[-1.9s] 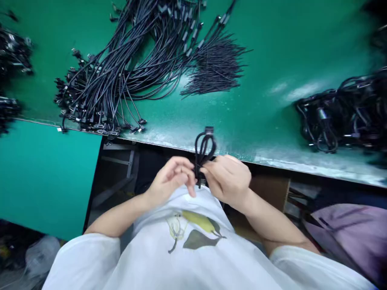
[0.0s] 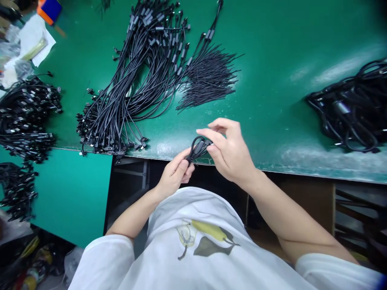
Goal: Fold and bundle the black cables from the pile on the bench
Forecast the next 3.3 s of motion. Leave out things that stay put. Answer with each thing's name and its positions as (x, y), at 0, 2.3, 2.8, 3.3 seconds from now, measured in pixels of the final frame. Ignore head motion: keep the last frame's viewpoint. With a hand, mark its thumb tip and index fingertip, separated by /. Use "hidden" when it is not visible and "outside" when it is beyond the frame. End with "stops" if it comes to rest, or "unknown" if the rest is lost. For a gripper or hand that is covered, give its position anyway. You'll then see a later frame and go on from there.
left hand: (190, 160)/(196, 146) (184, 165)/(191, 162) (117, 133)/(121, 125) (96, 103)/(102, 104)

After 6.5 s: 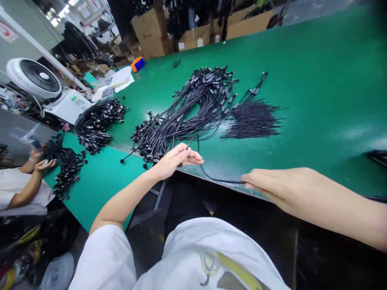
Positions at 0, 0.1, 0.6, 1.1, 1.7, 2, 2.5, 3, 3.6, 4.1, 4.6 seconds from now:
black cable: (210, 178) (216, 172) (227, 155) (205, 133) (231, 159) (227, 159) (225, 178) (233, 186) (240, 179) (248, 181) (243, 183)
left hand: (190, 152)/(191, 157) (206, 163)/(210, 163) (207, 165)/(211, 172) (171, 137)/(181, 128) (237, 169)/(232, 176) (227, 164)/(221, 178) (230, 193)/(226, 180) (222, 170)/(247, 200) (241, 175)/(251, 190) (251, 179)/(253, 191) (245, 181)/(245, 194)
right hand: (253, 179)/(254, 186) (247, 176)/(247, 180) (276, 139)/(278, 136) (280, 164)/(269, 161) (236, 164)/(238, 162) (244, 149)/(239, 163) (232, 159)/(231, 164) (237, 152)/(227, 158) (246, 149)/(232, 157) (258, 155)/(242, 162) (241, 163)/(242, 167)

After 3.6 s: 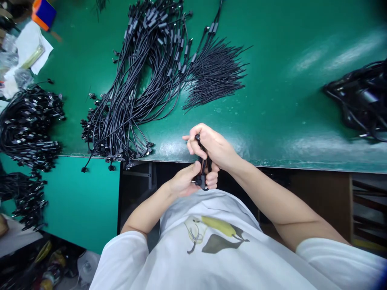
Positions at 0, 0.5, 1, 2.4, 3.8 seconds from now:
black cable: (203, 165) (210, 167) (208, 162) (194, 147) (206, 164)
left hand: (203, 160)/(216, 170) (213, 162)/(217, 172) (210, 161)/(213, 171) (195, 148)/(200, 147) (212, 164)/(214, 154)
right hand: (200, 131)/(190, 140) (214, 135)/(201, 144) (204, 140)/(206, 143) (248, 79)/(246, 83) (213, 171)/(208, 164)

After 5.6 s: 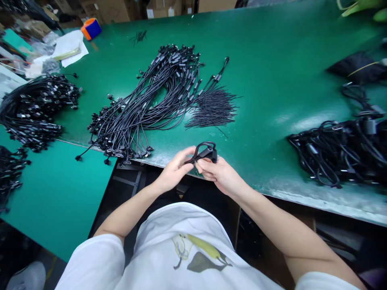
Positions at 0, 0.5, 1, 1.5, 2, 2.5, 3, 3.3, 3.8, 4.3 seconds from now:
black cable: (200, 157) (195, 153) (187, 159) (190, 161) (194, 159) (192, 157) (195, 159) (200, 151) (196, 150) (200, 151)
left hand: (197, 166)/(198, 153) (201, 174)/(203, 147) (185, 162)/(186, 146) (186, 153)/(187, 152) (190, 153)/(191, 152) (187, 157)/(193, 149) (192, 163)/(195, 151) (200, 152)/(196, 147) (195, 141)/(194, 147) (190, 147)/(191, 142)
right hand: (197, 159)/(202, 171) (196, 159)/(194, 155) (199, 166)/(190, 156) (197, 166)/(192, 153) (200, 161)/(197, 156) (200, 163)/(199, 154) (203, 164)/(198, 153) (209, 155)/(203, 148) (208, 157)/(197, 150) (205, 159)/(200, 153)

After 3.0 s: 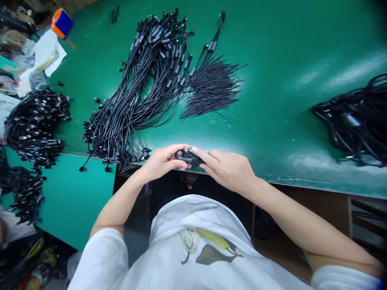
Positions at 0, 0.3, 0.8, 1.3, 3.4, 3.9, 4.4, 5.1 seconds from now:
black cable: (191, 158) (194, 150) (190, 149) (196, 148) hidden hidden hidden hidden
black cable: hidden hidden hidden hidden (145, 107) (209, 117) (166, 160) (165, 142)
left hand: (187, 164)/(191, 148) (193, 152)/(191, 144) (184, 142)/(188, 144) (183, 145)/(186, 138) (86, 163)/(94, 164) (103, 166)/(107, 172) (156, 169)/(162, 162) (131, 151)/(141, 154)
right hand: (201, 162)/(193, 150) (206, 152)/(197, 145) (206, 154)/(192, 147) (203, 157)/(197, 149) (187, 47)/(210, 35) unknown

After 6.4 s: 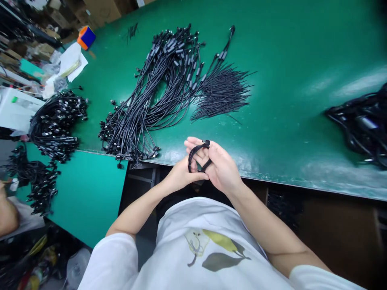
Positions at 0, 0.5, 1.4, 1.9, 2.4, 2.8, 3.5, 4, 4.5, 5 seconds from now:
black cable: (199, 157) (206, 164) (204, 142) (208, 145) (204, 157) (191, 151) (194, 157) (195, 165) (196, 154) (197, 152)
black twist tie: hidden hidden (229, 134) (216, 141) (202, 149) (190, 155) (196, 162) (196, 165) hidden hidden
left hand: (211, 176)/(196, 167) (217, 177)/(215, 177) (206, 144)/(207, 144) (202, 155)/(209, 147) (202, 167)/(206, 171) (187, 150)/(196, 153) (189, 177)/(201, 188) (198, 171)/(206, 157) (189, 154)/(209, 136) (189, 142)/(194, 137)
right hand: (207, 141)/(198, 145) (204, 131)/(199, 138) (225, 135)/(229, 138) (202, 164)/(197, 160) (205, 171)/(208, 169) (193, 158)/(200, 165) (199, 159)/(208, 169) (198, 166)/(204, 173) (195, 164)/(196, 149) (207, 157)/(203, 148)

